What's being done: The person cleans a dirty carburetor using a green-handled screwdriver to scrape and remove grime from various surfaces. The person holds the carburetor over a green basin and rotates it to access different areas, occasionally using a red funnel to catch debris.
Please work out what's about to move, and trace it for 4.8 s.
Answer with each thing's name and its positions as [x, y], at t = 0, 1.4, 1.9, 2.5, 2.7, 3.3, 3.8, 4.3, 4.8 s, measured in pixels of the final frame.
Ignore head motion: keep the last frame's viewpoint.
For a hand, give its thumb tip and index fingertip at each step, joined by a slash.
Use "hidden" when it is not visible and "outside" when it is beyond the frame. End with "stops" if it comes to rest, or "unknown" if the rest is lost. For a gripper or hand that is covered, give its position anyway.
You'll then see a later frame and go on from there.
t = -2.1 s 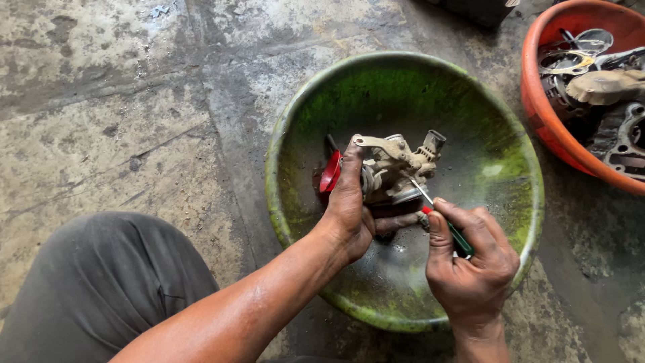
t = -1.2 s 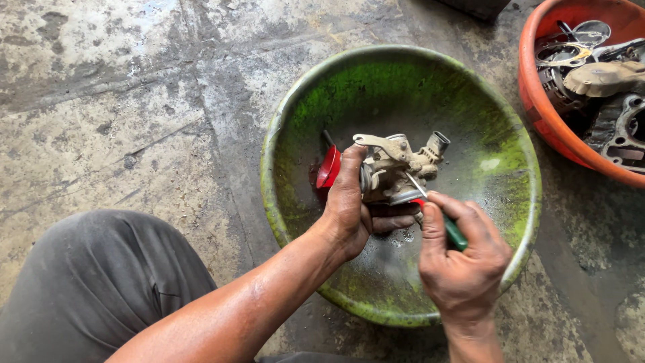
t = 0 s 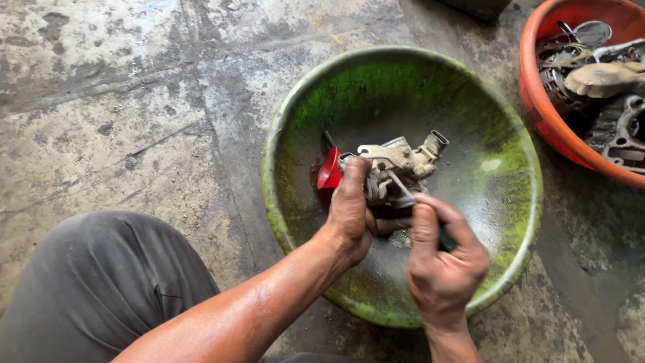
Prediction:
dirty metal carburetor: [393, 171] [400, 186] [400, 180] [394, 173] [396, 177] [400, 184] [404, 188] [402, 188] [395, 179]
green-handled screwdriver: [425, 214] [472, 205] [471, 212] [462, 219] [434, 202] [456, 209] [467, 216] [465, 212] [449, 208]
left hand: [361, 156]/[394, 163] [358, 159]/[400, 174] [367, 159]/[376, 162] [380, 161]/[354, 133] [361, 153]/[376, 152] [352, 149]/[403, 175] [361, 150]/[415, 181] [363, 150]/[416, 181] [353, 149]/[401, 174]
right hand: [419, 213]/[416, 201] [459, 198]/[464, 195] [459, 209]/[468, 198] [452, 221]/[453, 209] [448, 206]/[424, 200] [444, 212]/[449, 203] [452, 211]/[460, 200] [449, 208]/[457, 196] [434, 206]/[443, 196]

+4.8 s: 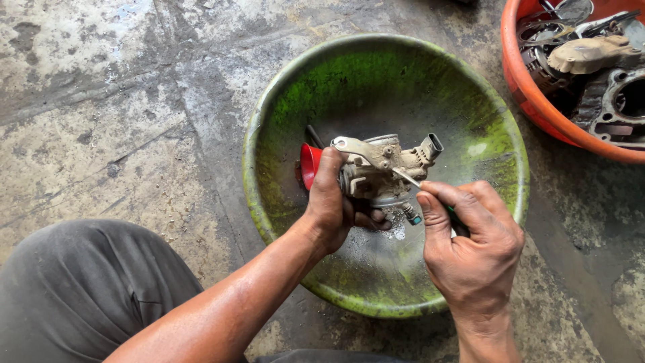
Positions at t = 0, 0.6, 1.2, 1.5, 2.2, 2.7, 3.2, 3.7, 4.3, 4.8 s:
dirty metal carburetor: [381, 171] [383, 175] [377, 170] [388, 181] [377, 165] [372, 160] [372, 159] [383, 170] [377, 170] [386, 171]
green-handled screwdriver: [433, 198] [429, 195] [435, 206] [434, 198] [396, 200] [392, 194] [392, 193] [457, 195] [451, 194] [463, 203]
left hand: [336, 144]/[387, 166] [343, 152]/[390, 174] [337, 145]/[385, 168] [345, 151]/[391, 172] [361, 165]/[371, 147] [355, 163]/[364, 144] [350, 158]/[370, 144] [360, 167]/[363, 148] [344, 166]/[365, 145] [360, 176]/[360, 143]
right hand: [418, 196]/[427, 186] [411, 189]/[422, 176] [419, 201]/[427, 193] [418, 199]/[426, 188] [390, 209]/[394, 200] [389, 205]/[390, 204] [388, 200]/[388, 206] [441, 192]/[444, 186] [433, 187]/[436, 187] [446, 194]/[452, 192]

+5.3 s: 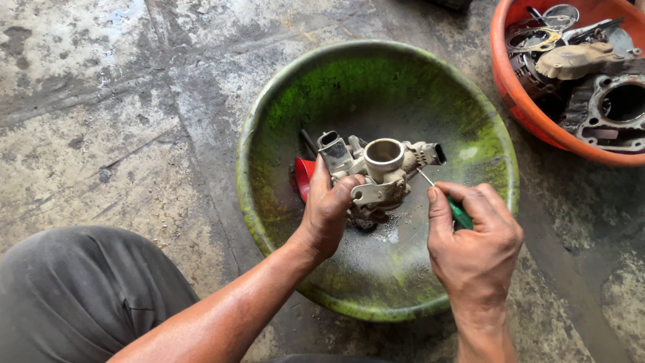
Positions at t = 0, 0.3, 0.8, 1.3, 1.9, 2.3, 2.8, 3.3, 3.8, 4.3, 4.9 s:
dirty metal carburetor: [381, 176] [379, 179] [386, 184] [384, 184] [367, 173] [360, 168] [364, 166] [362, 169] [366, 161] stops
green-handled screwdriver: [446, 200] [447, 197] [453, 203] [448, 210] [440, 202] [427, 203] [448, 207] [442, 206] [433, 198] [427, 205] [444, 198]
left hand: [356, 179]/[356, 148] [348, 176]/[356, 148] [371, 197]/[367, 146] [368, 196]/[366, 150] [331, 153]/[382, 164] [324, 152]/[351, 158] [315, 151]/[373, 161] [313, 150]/[373, 154] [311, 142]/[374, 164] [319, 148]/[372, 162] [323, 149]/[376, 165]
right hand: [431, 192]/[437, 190] [429, 189]/[438, 184] [435, 204]/[443, 193] [424, 209]/[431, 197] [425, 195]/[432, 191] [411, 206]/[415, 203] [433, 196]/[437, 194] [427, 196]/[430, 194] [414, 196]/[423, 191] [408, 199]/[414, 197] [427, 195]/[438, 191]

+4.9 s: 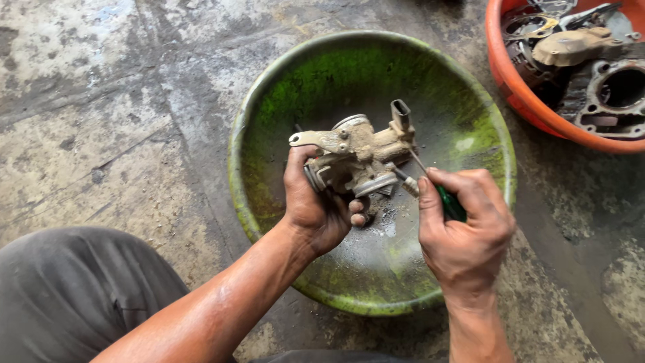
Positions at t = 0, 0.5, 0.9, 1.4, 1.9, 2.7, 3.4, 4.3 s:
dirty metal carburetor: [359, 155] [360, 157] [354, 152] [354, 152] [354, 153] [354, 158] [355, 157] [374, 164]
green-handled screwdriver: [438, 190] [442, 189] [453, 199] [424, 197] [420, 208] [437, 185] [414, 196] [493, 192]
left hand: [314, 143]/[369, 158] [315, 145]/[371, 159] [311, 142]/[366, 153] [310, 143]/[362, 154] [309, 143]/[363, 156] [293, 140]/[356, 144] [294, 141]/[353, 151] [315, 135]/[382, 158]
right hand: [421, 187]/[432, 182] [423, 182]/[431, 180] [429, 179]/[437, 183] [405, 185]/[415, 185] [400, 186]/[409, 189] [431, 191]/[437, 184] [410, 202]/[407, 191] [477, 200]/[492, 186]

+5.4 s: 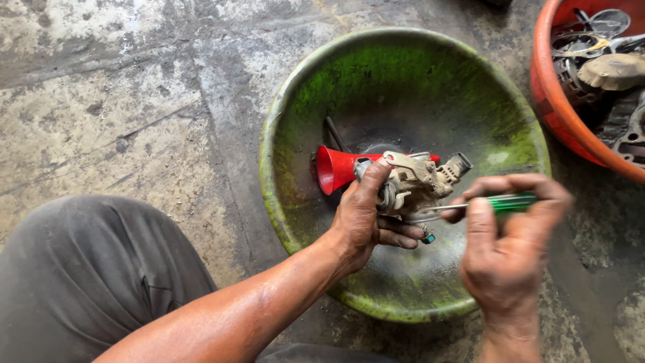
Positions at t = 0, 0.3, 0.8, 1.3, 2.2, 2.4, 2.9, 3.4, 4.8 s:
dirty metal carburetor: [413, 185] [410, 183] [411, 187] [406, 182] [409, 180] [407, 180] [409, 179] [411, 183] [464, 177]
green-handled screwdriver: [484, 205] [489, 206] [463, 201] [472, 204] [457, 206] [455, 207] [458, 213] [452, 211] [471, 260]
left hand: [381, 158]/[413, 179] [378, 157]/[413, 181] [370, 152]/[417, 185] [365, 149]/[411, 181] [365, 143]/[418, 178] [364, 148]/[411, 178] [367, 146]/[417, 174] [371, 148]/[420, 184] [455, 202]/[395, 113]
right hand: [473, 202]/[505, 181] [483, 199]/[516, 183] [453, 201]/[484, 188] [456, 201]/[492, 209] [445, 204]/[476, 212] [441, 207]/[468, 215] [446, 215]/[480, 221] [433, 210]/[463, 209] [501, 203]/[471, 187]

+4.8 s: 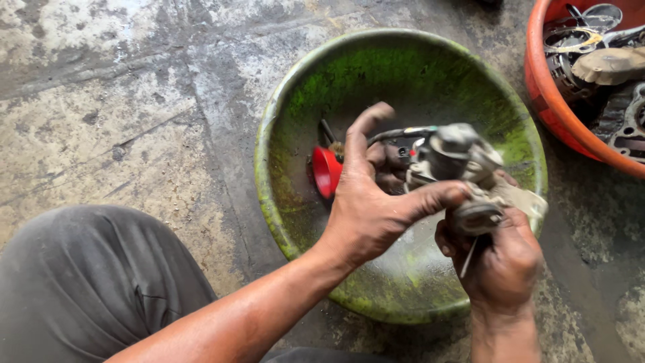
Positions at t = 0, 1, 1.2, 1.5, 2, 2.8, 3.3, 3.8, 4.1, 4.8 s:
dirty metal carburetor: [459, 173] [464, 210] [448, 191] [429, 196] [422, 195] [415, 189] [408, 184] [406, 184] [414, 202] [417, 197]
green-handled screwdriver: [469, 257] [542, 200] [505, 190] [506, 197] [454, 227] [488, 219] [514, 225] [490, 218] [473, 210] [490, 215]
red plastic funnel: [328, 171] [356, 182] [413, 141] stops
left hand: [446, 199]/[386, 111] [422, 177]/[404, 241] [444, 203]/[419, 166] [404, 187]/[413, 169] [392, 170]/[411, 176] [382, 160]/[412, 165] [369, 152]/[416, 156] [367, 146]/[421, 149] [382, 154]/[430, 166] [388, 149]/[430, 175]
right hand: [497, 198]/[467, 183] [579, 196]/[575, 172] [535, 188]/[515, 170] [521, 190]/[542, 172] [436, 231]/[469, 238] [488, 221]/[538, 227] [509, 224]/[558, 232] [471, 217]/[521, 229] [456, 212]/[497, 220] [473, 217]/[519, 219]

